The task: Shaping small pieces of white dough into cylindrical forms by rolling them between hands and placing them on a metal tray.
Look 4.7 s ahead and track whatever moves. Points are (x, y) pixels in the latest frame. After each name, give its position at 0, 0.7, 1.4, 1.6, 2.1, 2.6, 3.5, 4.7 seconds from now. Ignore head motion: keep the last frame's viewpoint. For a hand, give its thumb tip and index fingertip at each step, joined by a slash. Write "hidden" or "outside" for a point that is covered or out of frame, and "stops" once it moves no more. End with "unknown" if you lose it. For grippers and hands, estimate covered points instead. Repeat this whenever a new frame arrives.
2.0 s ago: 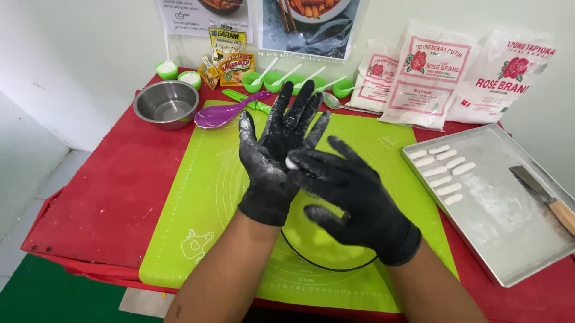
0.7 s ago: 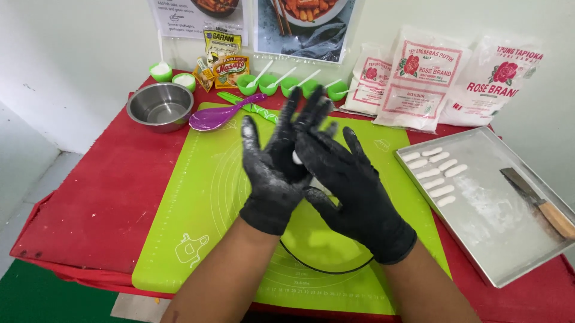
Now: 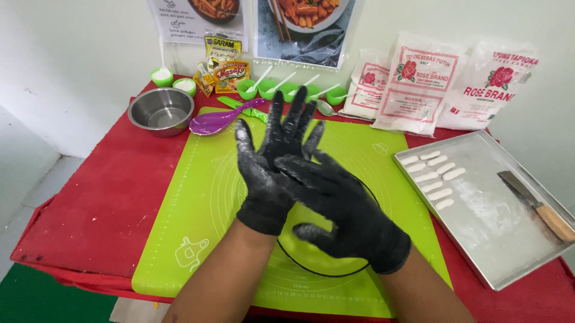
left hand: (239, 122)/(280, 92) (258, 123)/(302, 96) (248, 124)/(291, 98) (258, 119)/(305, 99) (266, 120)/(307, 102) (261, 119)/(306, 101) (245, 121)/(289, 95) (246, 119)/(287, 97)
right hand: (293, 230)/(279, 182) (294, 206)/(290, 153) (304, 198)/(293, 168) (295, 218)/(282, 172) (297, 217)/(285, 172) (293, 223)/(284, 175) (302, 200)/(291, 168) (298, 220)/(286, 184)

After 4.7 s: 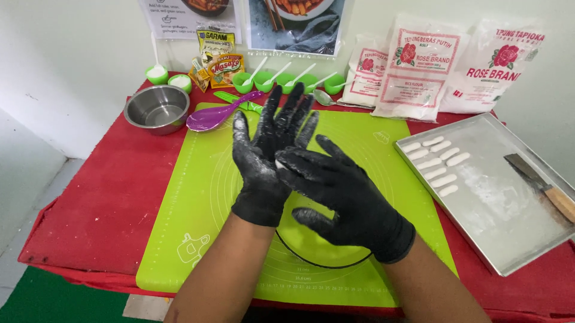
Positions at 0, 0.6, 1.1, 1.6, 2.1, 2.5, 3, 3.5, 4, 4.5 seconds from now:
small white dough piece: (280, 164) (282, 164) (283, 163) (283, 158) (282, 161) (285, 158) (291, 163) (297, 164) (302, 166) (299, 147)
left hand: (240, 112)/(280, 87) (249, 113)/(294, 88) (237, 113)/(279, 87) (243, 110)/(287, 85) (247, 111)/(297, 87) (233, 115)/(282, 84) (232, 121)/(274, 87) (255, 114)/(308, 90) (281, 114)/(337, 98) (268, 115)/(304, 94)
right hand: (294, 212)/(279, 176) (294, 208)/(280, 171) (298, 203)/(284, 175) (294, 195)/(281, 163) (294, 209)/(282, 174) (297, 200)/(282, 170) (307, 178)/(281, 166) (296, 181)/(284, 158) (311, 164)/(301, 156) (291, 193)/(296, 139)

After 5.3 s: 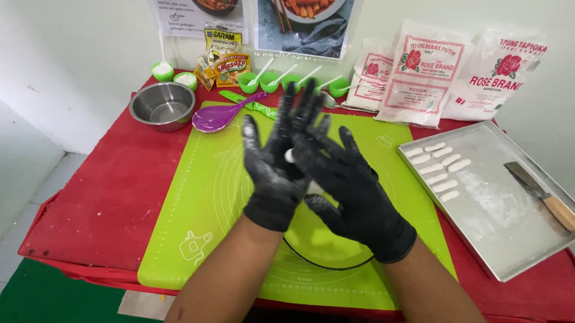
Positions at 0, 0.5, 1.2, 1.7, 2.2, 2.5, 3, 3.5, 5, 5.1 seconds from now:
small white dough piece: (290, 156) (314, 147) (316, 154) (306, 153) (284, 158) (308, 157) (303, 160) (291, 158) (315, 152) (314, 154)
left hand: (246, 116)/(292, 83) (279, 114)/(320, 87) (282, 118)/(326, 92) (269, 112)/(324, 85) (239, 113)/(283, 81) (283, 113)/(334, 98) (278, 114)/(324, 95) (249, 111)/(291, 83) (272, 120)/(315, 86) (271, 119)/(320, 87)
right hand: (306, 194)/(295, 154) (308, 191)/(314, 140) (311, 201)/(321, 129) (299, 196)/(308, 142) (298, 204)/(285, 163) (303, 201)/(309, 141) (300, 203)/(302, 143) (297, 200)/(292, 152) (311, 192)/(323, 133) (310, 195)/(322, 128)

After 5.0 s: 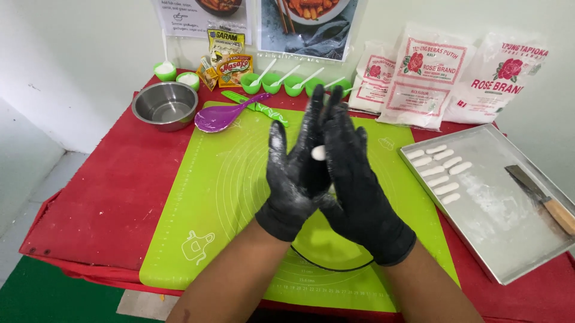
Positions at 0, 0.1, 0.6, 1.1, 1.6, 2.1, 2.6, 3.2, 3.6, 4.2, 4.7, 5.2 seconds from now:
small white dough piece: (319, 153) (318, 155) (313, 157) (279, 166) (313, 159) (336, 157) (281, 160) (280, 168) (295, 177) (310, 163) (279, 163) (293, 164)
left hand: (276, 121)/(320, 88) (275, 120)/(324, 88) (265, 119)/(316, 83) (225, 116)/(267, 79) (266, 118)/(320, 84) (292, 126)/(338, 94) (229, 116)/(268, 77) (231, 117)/(272, 79) (251, 116)/(296, 83) (271, 121)/(309, 89) (219, 115)/(258, 76) (256, 118)/(295, 88)
right hand: (314, 193)/(327, 134) (314, 196)/(327, 129) (311, 209)/(319, 145) (298, 216)/(286, 176) (314, 206)/(318, 134) (330, 186)/(351, 120) (295, 219)/(285, 169) (296, 200)/(280, 178) (313, 183)/(299, 175) (309, 210)/(314, 134) (294, 215)/(285, 166) (298, 213)/(296, 156)

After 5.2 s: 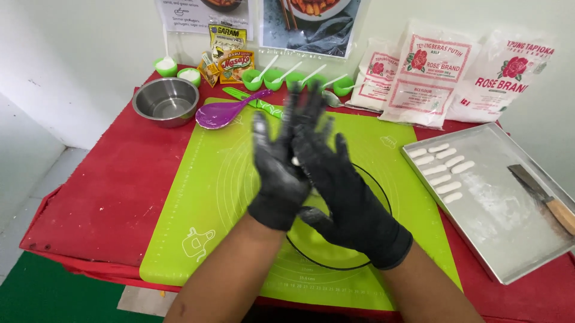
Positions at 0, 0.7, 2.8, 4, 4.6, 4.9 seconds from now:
small white dough piece: (296, 161) (301, 163) (358, 165) (302, 173) (367, 132) outside
left hand: (258, 114)/(298, 85) (259, 109)/(309, 75) (326, 152)/(355, 136) (232, 118)/(267, 72) (227, 114)/(260, 70) (228, 114)/(262, 70)
right hand: (300, 211)/(299, 154) (299, 214)/(301, 151) (355, 189)/(376, 127) (299, 185)/(305, 161) (374, 141)/(368, 117) outside

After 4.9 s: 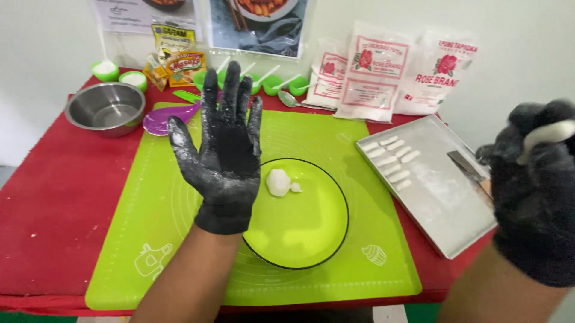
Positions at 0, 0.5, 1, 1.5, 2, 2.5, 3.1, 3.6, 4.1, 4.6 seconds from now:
small white dough piece: (544, 136) (444, 167) (416, 193) (411, 195) stops
left hand: (175, 121)/(210, 73) (185, 117)/(218, 75) (190, 116)/(226, 75) (190, 115)/(228, 74) (191, 115)/(229, 75) (191, 116)/(228, 75) (191, 116)/(230, 76) (191, 116)/(230, 77) (192, 116)/(233, 77) (196, 112)/(223, 78)
right hand: (533, 140)/(531, 114) (444, 174)/(439, 163) (419, 196)/(411, 188) (414, 198)/(407, 189) (416, 200)/(410, 186) (418, 194)/(415, 182) (421, 188)/(414, 180) (425, 184)/(420, 176) (422, 190)/(417, 182) (435, 144)/(436, 162)

